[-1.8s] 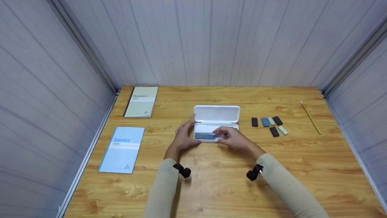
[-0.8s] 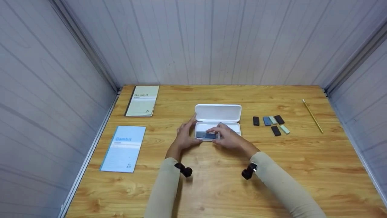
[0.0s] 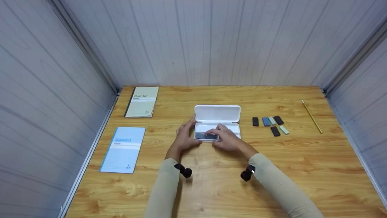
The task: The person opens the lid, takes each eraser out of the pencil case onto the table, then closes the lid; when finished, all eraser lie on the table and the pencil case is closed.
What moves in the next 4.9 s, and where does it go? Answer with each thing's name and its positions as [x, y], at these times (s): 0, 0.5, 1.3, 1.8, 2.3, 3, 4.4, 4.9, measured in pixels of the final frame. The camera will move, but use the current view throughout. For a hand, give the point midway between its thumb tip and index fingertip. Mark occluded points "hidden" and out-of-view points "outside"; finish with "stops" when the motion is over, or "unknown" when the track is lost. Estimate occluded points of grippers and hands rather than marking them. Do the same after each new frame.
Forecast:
blue eraser: [211, 136] [213, 136] [213, 134] [218, 135] [228, 136] [247, 130] [265, 131] [265, 130]
right hand: [207, 138] [209, 136] [209, 132] [214, 134] [223, 135] [242, 128] [262, 130] [262, 128]

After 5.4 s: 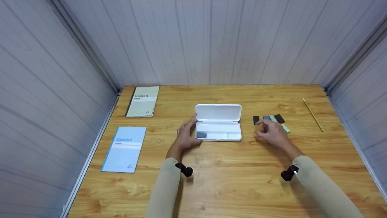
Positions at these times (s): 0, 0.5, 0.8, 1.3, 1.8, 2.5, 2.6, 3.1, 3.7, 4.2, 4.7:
gray eraser: [202, 135] [202, 135] [202, 135] [202, 135] [202, 135] [202, 135] [202, 135] [202, 135] [203, 136] [207, 133] [208, 129]
right hand: [254, 127] [236, 128] [228, 128] [214, 129] [205, 134] [201, 136] [200, 135] [197, 135] [198, 136] [202, 133] [203, 130]

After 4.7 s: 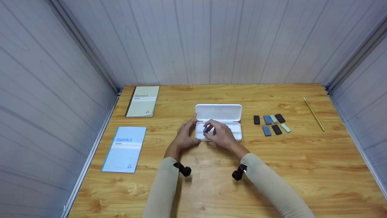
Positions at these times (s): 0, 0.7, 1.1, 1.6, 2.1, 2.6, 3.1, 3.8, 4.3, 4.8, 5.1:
gray eraser: [208, 128] [217, 130] [227, 129] [247, 127] [256, 130] [256, 130] [255, 131] [255, 131] [255, 131] hidden hidden
right hand: [203, 130] [211, 131] [221, 130] [240, 127] [252, 129] [254, 129] [255, 125] [250, 113] [242, 107] [238, 108] [238, 108]

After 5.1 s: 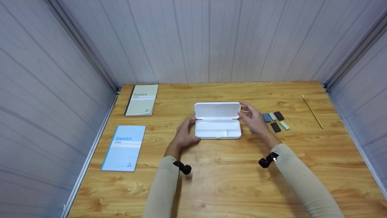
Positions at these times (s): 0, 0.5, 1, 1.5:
white plastic pencil case: [218, 121] [218, 124] [218, 128] [218, 128]
right hand: [238, 106] [238, 112] [232, 124] [230, 130]

